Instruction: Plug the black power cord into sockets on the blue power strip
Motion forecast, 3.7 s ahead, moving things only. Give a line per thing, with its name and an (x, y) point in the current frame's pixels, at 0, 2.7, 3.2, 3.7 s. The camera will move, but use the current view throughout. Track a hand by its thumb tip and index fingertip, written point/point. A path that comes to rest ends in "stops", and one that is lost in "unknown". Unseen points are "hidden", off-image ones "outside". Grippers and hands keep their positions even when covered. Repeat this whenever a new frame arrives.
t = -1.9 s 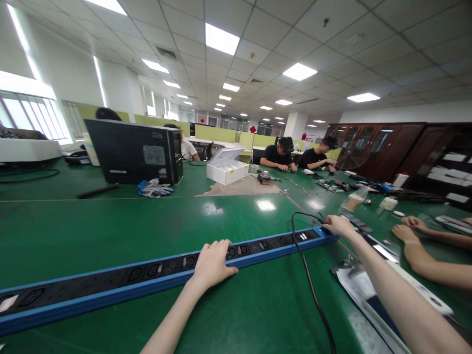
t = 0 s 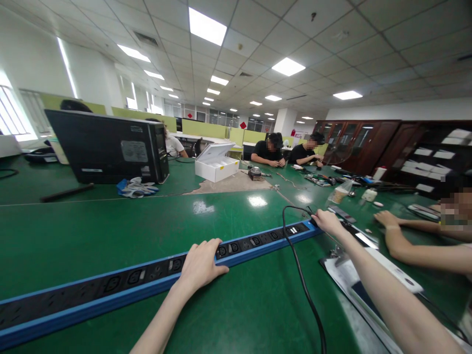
black power cord: (296, 259) hidden (308, 250) hidden

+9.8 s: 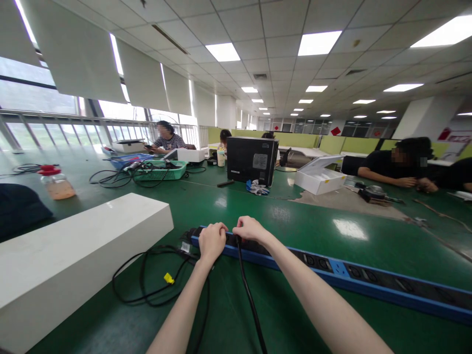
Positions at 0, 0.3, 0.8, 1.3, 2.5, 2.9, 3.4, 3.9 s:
black power cord: (246, 283) (235, 286) (231, 286) (232, 288) (231, 287) (230, 289) (232, 286) (247, 281)
right hand: (236, 231)/(238, 230) (234, 233)/(235, 235) (241, 236)/(238, 236) (237, 241)/(234, 237) (244, 250)/(240, 235) (242, 243)/(238, 236) (242, 241)/(238, 233) (244, 236)/(240, 224)

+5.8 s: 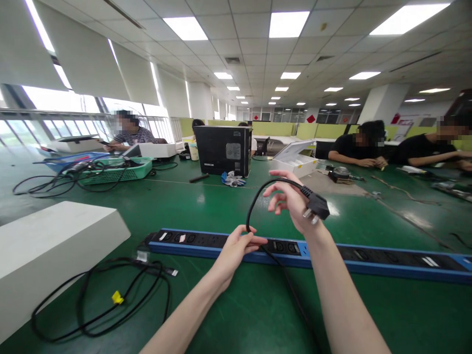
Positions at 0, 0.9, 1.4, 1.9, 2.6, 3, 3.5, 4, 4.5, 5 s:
black power cord: (248, 221) (348, 259) (323, 268) (372, 276) (340, 260) (330, 262) (324, 226) (282, 268) (345, 306) (218, 235)
left hand: (256, 232)/(257, 232) outside outside unknown
right hand: (279, 181)/(273, 175) (466, 40)/(355, 94) unknown

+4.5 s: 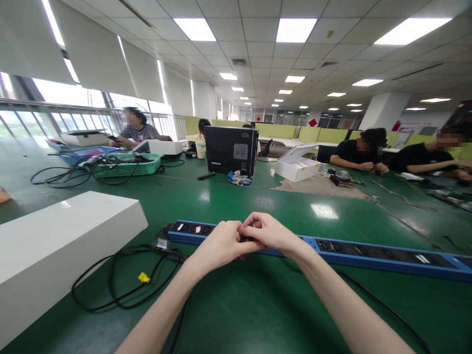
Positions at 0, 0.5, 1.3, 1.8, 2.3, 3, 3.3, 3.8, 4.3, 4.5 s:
black power cord: (350, 278) (233, 226) (254, 218) (251, 214) (252, 215) (263, 224) (260, 220) (258, 219) (252, 216) (229, 217)
left hand: (260, 246)/(251, 247) (210, 221)/(213, 221) (211, 222)/(212, 227) stops
right hand: (241, 233)/(244, 232) (227, 219)/(230, 219) (223, 223)/(224, 219) (225, 230)/(224, 225) (226, 231)/(223, 227) (222, 222)/(227, 222) (221, 231)/(226, 225) (222, 227)/(225, 224) (224, 215)/(227, 220) (229, 207)/(229, 212)

